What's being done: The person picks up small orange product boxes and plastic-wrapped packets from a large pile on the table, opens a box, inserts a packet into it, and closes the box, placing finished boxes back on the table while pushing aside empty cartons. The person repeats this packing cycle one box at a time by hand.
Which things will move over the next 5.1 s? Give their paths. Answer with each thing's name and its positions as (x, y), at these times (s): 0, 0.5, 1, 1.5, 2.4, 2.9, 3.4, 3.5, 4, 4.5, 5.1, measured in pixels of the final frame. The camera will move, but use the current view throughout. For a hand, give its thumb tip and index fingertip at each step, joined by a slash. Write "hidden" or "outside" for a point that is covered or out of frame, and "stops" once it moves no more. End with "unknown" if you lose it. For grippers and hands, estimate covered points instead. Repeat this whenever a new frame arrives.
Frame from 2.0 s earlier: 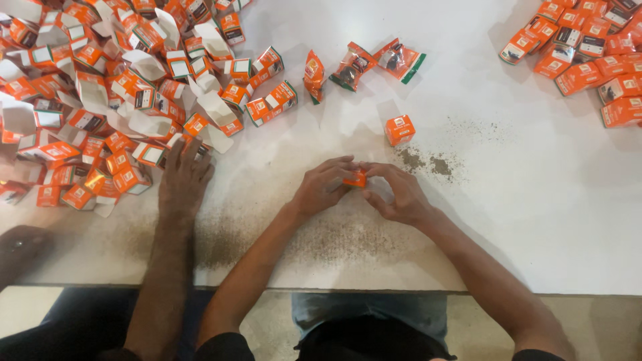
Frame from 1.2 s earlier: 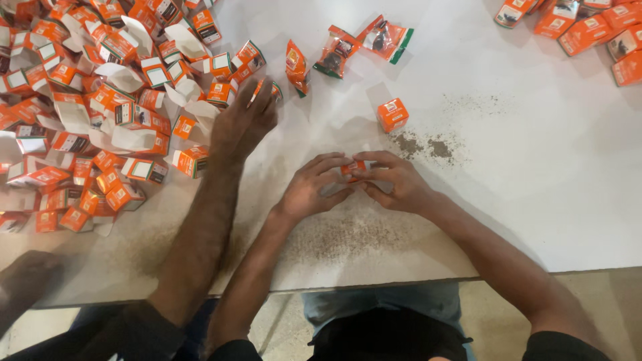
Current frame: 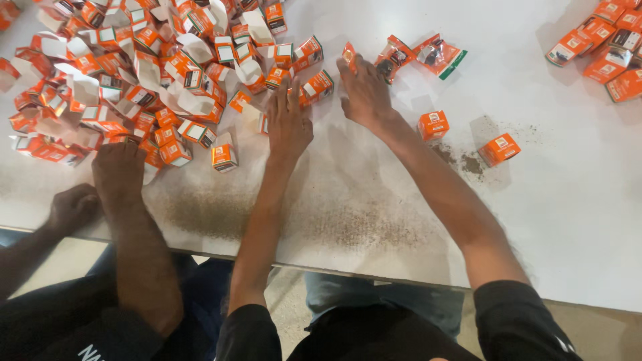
small orange product box: (315, 88) (308, 118) (357, 190) (369, 157) (392, 177) (392, 182) (391, 177) (392, 176) (386, 177) (390, 179) (388, 169)
orange and green plastic packet: (350, 57) (358, 128) (387, 169) (423, 150) (403, 157) (396, 171) (398, 165) (397, 164) (387, 175) (390, 180) (389, 168)
left hand: (310, 111)/(295, 73) (312, 140)/(302, 119) (351, 209)/(345, 187) (378, 173)/(373, 149) (402, 199)/(397, 148) (400, 201)/(396, 144) (401, 198)/(395, 140) (400, 194)/(395, 139) (395, 193)/(396, 149) (398, 201)/(400, 152) (395, 190)/(389, 141)
right hand: (342, 99)/(338, 55) (358, 139)/(355, 120) (391, 186)/(385, 159) (417, 162)/(431, 140) (409, 183)/(404, 169) (401, 195)/(397, 175) (407, 172)/(404, 157) (401, 175)/(401, 164) (391, 174)/(395, 168) (396, 182)/(402, 181) (381, 195)/(394, 165)

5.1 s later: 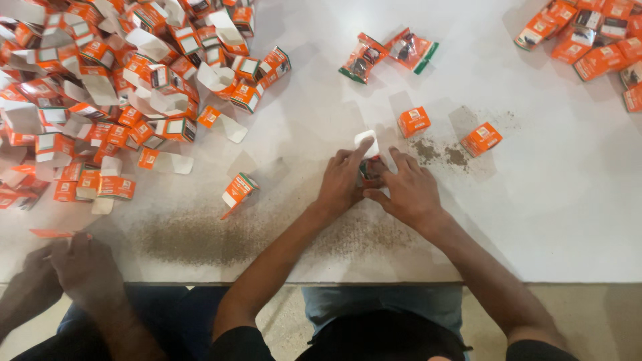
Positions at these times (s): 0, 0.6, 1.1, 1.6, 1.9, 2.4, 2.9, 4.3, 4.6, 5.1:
small orange product box: (370, 168) (365, 154) (365, 157) (362, 160) (362, 160) (365, 160) (367, 160) (479, 177) stops
small orange product box: (240, 191) (240, 191) (240, 191) (240, 191) (240, 191) (240, 191) (240, 191) (307, 160) (333, 167) (287, 154)
orange and green plastic packet: (371, 168) (364, 156) (365, 160) hidden hidden hidden hidden hidden hidden hidden
orange and green plastic packet: (362, 58) (362, 58) (362, 58) (362, 58) (362, 58) (362, 58) (362, 58) (362, 58) (362, 58) (337, 154)
left hand: (379, 189)/(368, 140) (362, 172)/(357, 143) (361, 178)/(362, 151) (361, 173)/(356, 163) (358, 173)/(359, 159) (363, 171)/(362, 156) (370, 174)/(364, 166) (300, 173)/(297, 159) (330, 181)/(324, 176) (282, 168)/(290, 167)
right hand: (366, 196)/(375, 164) (378, 176)/(368, 152) (369, 173)/(374, 149) (372, 173)/(379, 171) (370, 172)/(375, 162) (373, 166)/(370, 157) (378, 169)/(372, 161) (534, 190)/(540, 182) (386, 103)/(385, 68) (327, 174)/(329, 159)

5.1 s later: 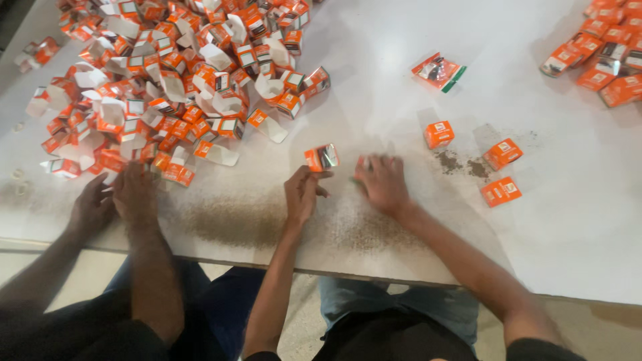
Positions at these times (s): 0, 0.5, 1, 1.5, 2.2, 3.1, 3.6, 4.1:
small orange product box: (321, 158) (395, 198) (401, 183) (419, 212) (393, 185) (396, 167) (398, 169) (392, 158)
orange and green plastic packet: (365, 163) (418, 211) (418, 204) (457, 200) (408, 176) (407, 155) (404, 164) (397, 155)
left hand: (314, 172)/(322, 172) (376, 200)/(378, 195) (393, 197)/(392, 183) (409, 229)/(421, 195) (397, 198)/(399, 166) (403, 185)/(395, 141) (402, 190)/(402, 145) (398, 180)/(395, 135)
right hand: (355, 182)/(357, 168) (403, 214)/(405, 185) (403, 207)/(401, 189) (439, 195)/(444, 199) (399, 163)/(399, 186) (399, 164)/(410, 150) (408, 166)/(412, 161) (399, 168)/(401, 154)

